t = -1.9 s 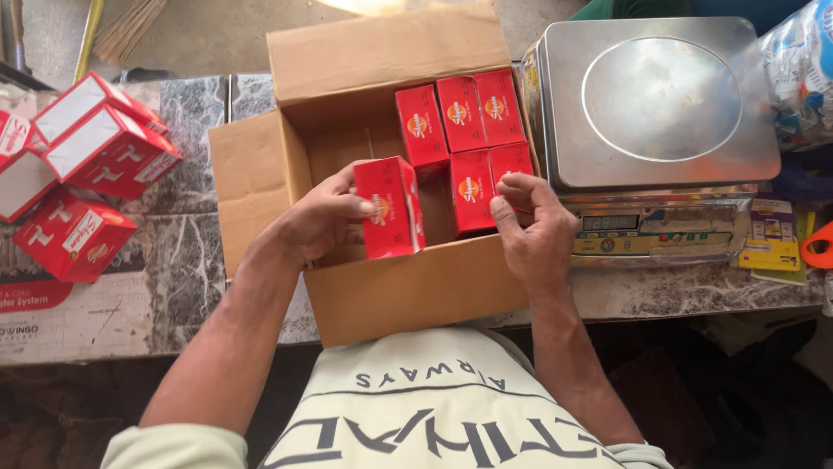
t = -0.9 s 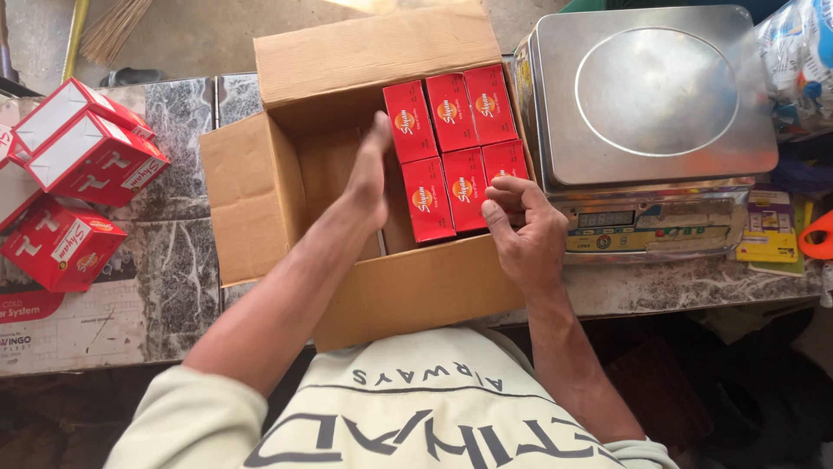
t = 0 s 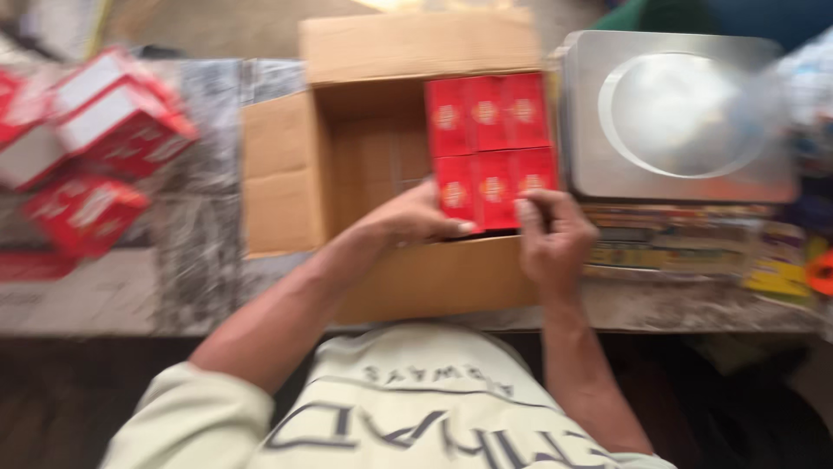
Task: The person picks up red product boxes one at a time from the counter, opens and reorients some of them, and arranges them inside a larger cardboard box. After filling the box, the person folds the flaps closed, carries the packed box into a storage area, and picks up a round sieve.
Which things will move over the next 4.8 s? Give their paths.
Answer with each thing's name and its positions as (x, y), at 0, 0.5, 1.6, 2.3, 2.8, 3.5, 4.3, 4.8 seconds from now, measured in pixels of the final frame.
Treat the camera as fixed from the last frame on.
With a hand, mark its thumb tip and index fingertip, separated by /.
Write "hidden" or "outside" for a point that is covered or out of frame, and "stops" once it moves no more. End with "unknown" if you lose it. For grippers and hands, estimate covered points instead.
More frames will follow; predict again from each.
red Shyam product box: (86, 216) (22, 209) (288, 228) (437, 197) (443, 195) (445, 196) (455, 202) (375, 134)
left hand: (477, 227)/(476, 181) (148, 158)/(80, 133) (227, 200)/(253, 162) (391, 207)/(399, 115) (391, 218)/(394, 113) (419, 173)/(411, 109) (457, 220)/(432, 124) (374, 135)/(312, 61)
right hand: (526, 201)/(529, 196) (494, 176)/(496, 168) (345, 236)/(344, 179) (494, 188)/(450, 171) (493, 189)/(452, 166) (496, 197)/(452, 175) (484, 197)/(447, 182) (528, 158)/(543, 116)

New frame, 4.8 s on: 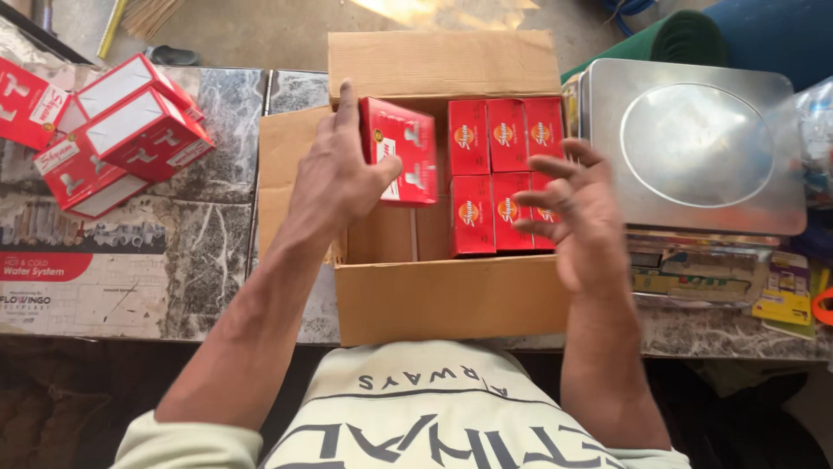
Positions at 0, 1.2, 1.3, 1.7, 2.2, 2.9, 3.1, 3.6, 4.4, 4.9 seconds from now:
red Shyam product box: (400, 152) (432, 142) stops
red Shyam product box: (150, 135) (164, 127) (164, 127) (161, 132) (231, 167) (414, 233) (416, 232) (417, 232) (422, 233) (423, 238)
left hand: (398, 153)/(340, 79) (186, 125)/(102, 44) (191, 150)/(105, 48) (165, 163)/(140, 93) (185, 153)/(192, 129) (397, 229)/(383, 162) (404, 246)/(396, 168) (416, 247)/(390, 193) (406, 257)/(409, 190) (398, 240)/(412, 184)
right hand: (554, 185)/(569, 144) (537, 195)/(550, 166) (520, 191)/(533, 162) (477, 198)/(490, 167) (435, 225)/(438, 176) (416, 253)/(418, 200) (414, 246)/(415, 204) (416, 252)/(461, 167) (410, 273)/(451, 171) (421, 264)/(463, 163)

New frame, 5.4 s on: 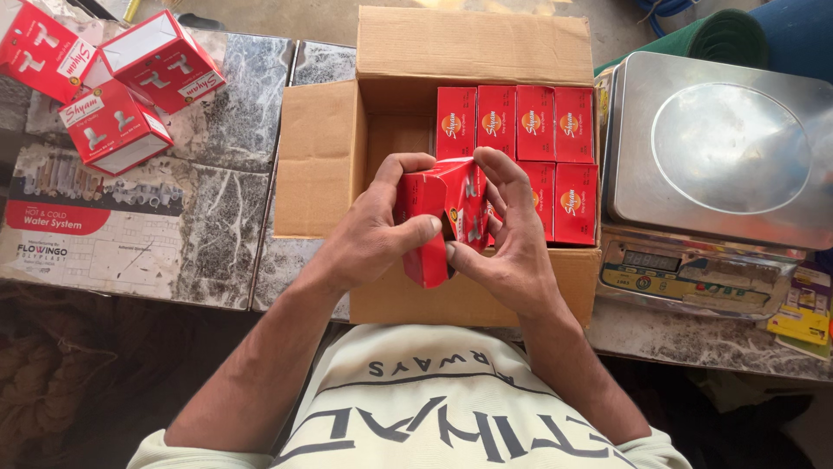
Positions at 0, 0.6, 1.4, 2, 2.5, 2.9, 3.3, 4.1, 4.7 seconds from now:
red Shyam product box: (441, 219) (450, 212) (439, 211) (417, 197) (455, 205) (446, 202) stops
red Shyam product box: (115, 128) (115, 128) (115, 128) (115, 128) (115, 128) (115, 128) (116, 109) (254, 161) (286, 214)
left hand: (436, 224)/(432, 165) (438, 196)/(432, 156) (431, 166)/(378, 102) (431, 183)/(421, 140) (467, 214)/(446, 185) (376, 152)/(368, 134) (159, 117)/(50, 97) (168, 184)/(121, 127) (193, 213)/(223, 133)
right hand: (444, 250)/(484, 153) (442, 238)/(473, 157) (423, 270)/(467, 163) (484, 253)/(493, 197) (508, 244)/(517, 207) (504, 231)/(512, 196) (394, 199)/(395, 168) (197, 198)/(249, 137) (251, 223)/(282, 144)

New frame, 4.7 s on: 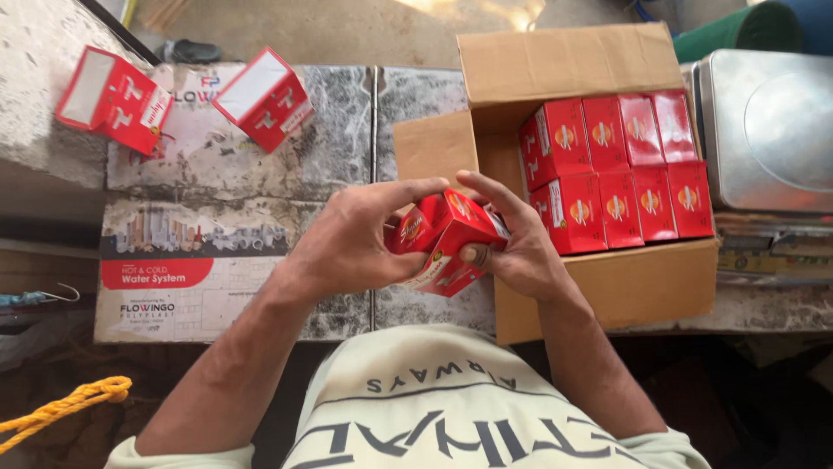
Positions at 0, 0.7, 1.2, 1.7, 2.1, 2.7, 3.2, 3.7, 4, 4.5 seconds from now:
red Shyam product box: (449, 242) (458, 246) (467, 253) (455, 258) (458, 232) (459, 234) (470, 235) (450, 240) (450, 231) (460, 233)
left hand: (418, 257)/(448, 178) (431, 220)/(461, 179) (468, 235)/(482, 179) (459, 254)/(486, 191) (450, 213)/(456, 182) (459, 253)/(465, 194) (484, 260)/(449, 144) (437, 282)/(462, 145) (440, 272)/(451, 133) (458, 277)/(466, 144)
right hand: (462, 259)/(464, 178) (504, 266)/(487, 180) (500, 258)/(485, 175) (503, 256)/(479, 187) (507, 223)/(501, 162) (487, 230)/(510, 162) (505, 211)/(511, 204) (515, 211)/(498, 182) (473, 241)/(481, 203) (479, 226)/(484, 201)

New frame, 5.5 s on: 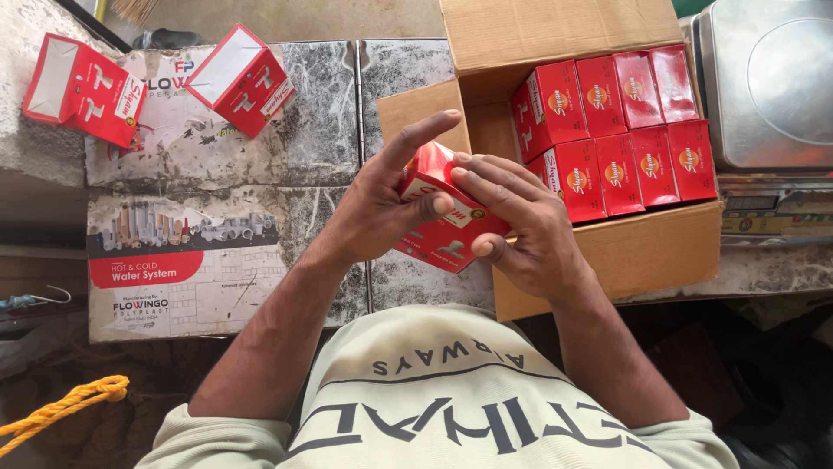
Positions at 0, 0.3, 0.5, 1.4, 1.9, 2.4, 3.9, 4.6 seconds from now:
red Shyam product box: (449, 208) (458, 193) (484, 210) (517, 115) (523, 101) stops
red Shyam product box: (239, 82) (239, 82) (239, 82) (239, 82) (239, 82) (289, 78) (451, 109) (475, 136)
left hand: (454, 208)/(451, 121) (451, 181)/(450, 156) (477, 193)/(478, 148) (474, 230)/(480, 204) (331, 95)/(293, 41) (290, 65)/(249, 14) (417, 141)/(403, 72) (392, 41)/(395, 4)
right hand: (467, 253)/(457, 173) (483, 212)/(485, 171) (507, 238)/(501, 176) (502, 170)/(543, 124) (526, 169)/(565, 123) (552, 167)/(595, 136) (494, 177)/(507, 125) (573, 171)/(561, 182)

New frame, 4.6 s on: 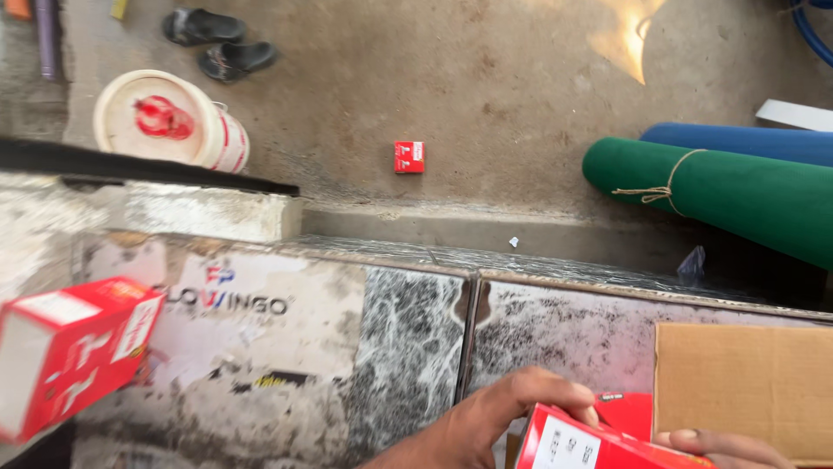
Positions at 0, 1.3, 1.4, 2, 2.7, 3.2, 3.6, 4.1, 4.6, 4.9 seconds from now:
red Shyam product box: (601, 436) outside outside outside outside outside outside outside outside outside
left hand: outside/(571, 399) outside outside outside outside outside outside outside outside outside
right hand: (703, 437)/(677, 427) outside outside outside outside outside outside outside outside outside

